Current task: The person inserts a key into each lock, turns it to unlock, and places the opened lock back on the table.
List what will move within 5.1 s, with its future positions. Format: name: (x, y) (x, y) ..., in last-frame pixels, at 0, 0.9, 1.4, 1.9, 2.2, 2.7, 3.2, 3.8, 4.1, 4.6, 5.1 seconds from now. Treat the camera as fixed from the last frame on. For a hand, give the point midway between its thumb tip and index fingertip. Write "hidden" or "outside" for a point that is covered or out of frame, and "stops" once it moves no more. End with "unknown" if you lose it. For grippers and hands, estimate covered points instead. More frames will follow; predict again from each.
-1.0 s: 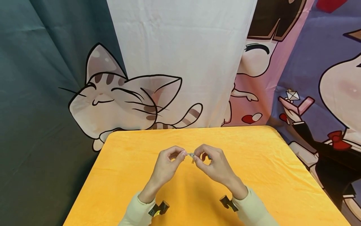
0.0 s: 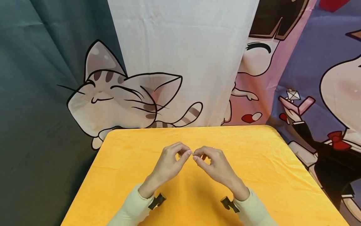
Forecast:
bunch of small silver keys: (192, 154) (196, 153) (198, 154) (200, 155) stops
gray metal padlock: hidden (182, 154) (182, 154) (182, 154) (182, 154) (182, 153) (182, 152) (182, 152) (184, 150) (185, 146) (187, 143)
left hand: (192, 154) (186, 145) (181, 144) (181, 146) (182, 149) (181, 154) (182, 154) (183, 155) (185, 151) (187, 146) (187, 144)
right hand: (193, 158) (197, 159) (199, 159) (201, 160) stops

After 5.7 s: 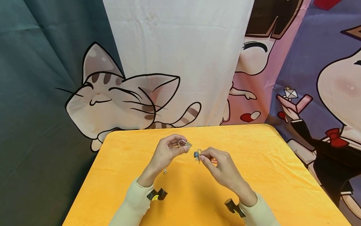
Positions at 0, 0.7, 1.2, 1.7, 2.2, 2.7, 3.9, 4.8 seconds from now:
gray metal padlock: (186, 145) (187, 147) (188, 150) (189, 152) (191, 153) stops
left hand: (187, 146) (187, 148) (189, 151) (191, 154) (193, 155) stops

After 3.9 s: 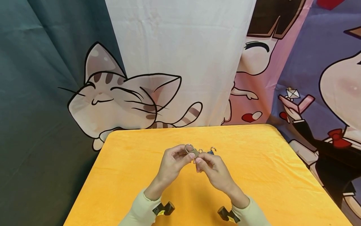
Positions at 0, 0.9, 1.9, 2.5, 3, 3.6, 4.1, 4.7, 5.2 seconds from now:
right hand: (196, 164) (197, 165) (194, 163) (197, 159) (197, 158) (195, 157) (196, 158) (197, 157) (198, 155)

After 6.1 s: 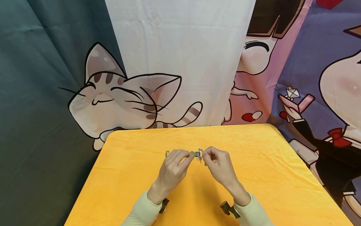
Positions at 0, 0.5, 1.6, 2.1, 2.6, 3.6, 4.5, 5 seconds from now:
gray metal padlock: (193, 154) (191, 152) (187, 149) (187, 149) (187, 151) stops
left hand: (193, 158) (189, 157) (186, 150) (186, 149) (187, 151) (184, 153) (181, 140) (174, 142)
right hand: (202, 156) (202, 153) (200, 159) (200, 163) (201, 165) (201, 167) (200, 161) (194, 155)

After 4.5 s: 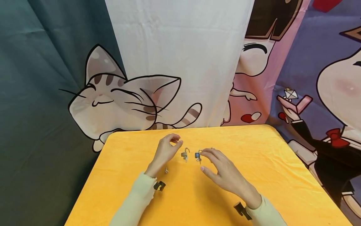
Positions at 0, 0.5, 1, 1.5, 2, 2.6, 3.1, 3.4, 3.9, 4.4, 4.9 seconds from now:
small metal key: (167, 171) (167, 171) (167, 171) (167, 171) (167, 171) (167, 170) (166, 169) (166, 168) (168, 162) (172, 152) (179, 144)
left hand: (181, 140) (173, 142) (169, 145) (169, 147) stops
right hand: (200, 162) (193, 156) (179, 155) (171, 160) (167, 169) (167, 173) (169, 171) (167, 171) (170, 164) (173, 153) (181, 147)

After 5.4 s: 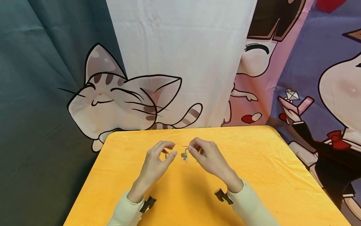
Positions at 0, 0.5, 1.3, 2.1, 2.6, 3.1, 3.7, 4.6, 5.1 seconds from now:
small metal key: (186, 146) (190, 151) (193, 155) (193, 155) (193, 154) (194, 156) (194, 155) (196, 154) (197, 154)
left hand: (176, 151) (183, 154) (196, 164) (190, 160) (188, 157) (191, 158) (190, 158) (176, 145) (169, 148)
right hand: (187, 150) (191, 154) (193, 157) (195, 157) (196, 157) (192, 158) (193, 159) (197, 161) (198, 160)

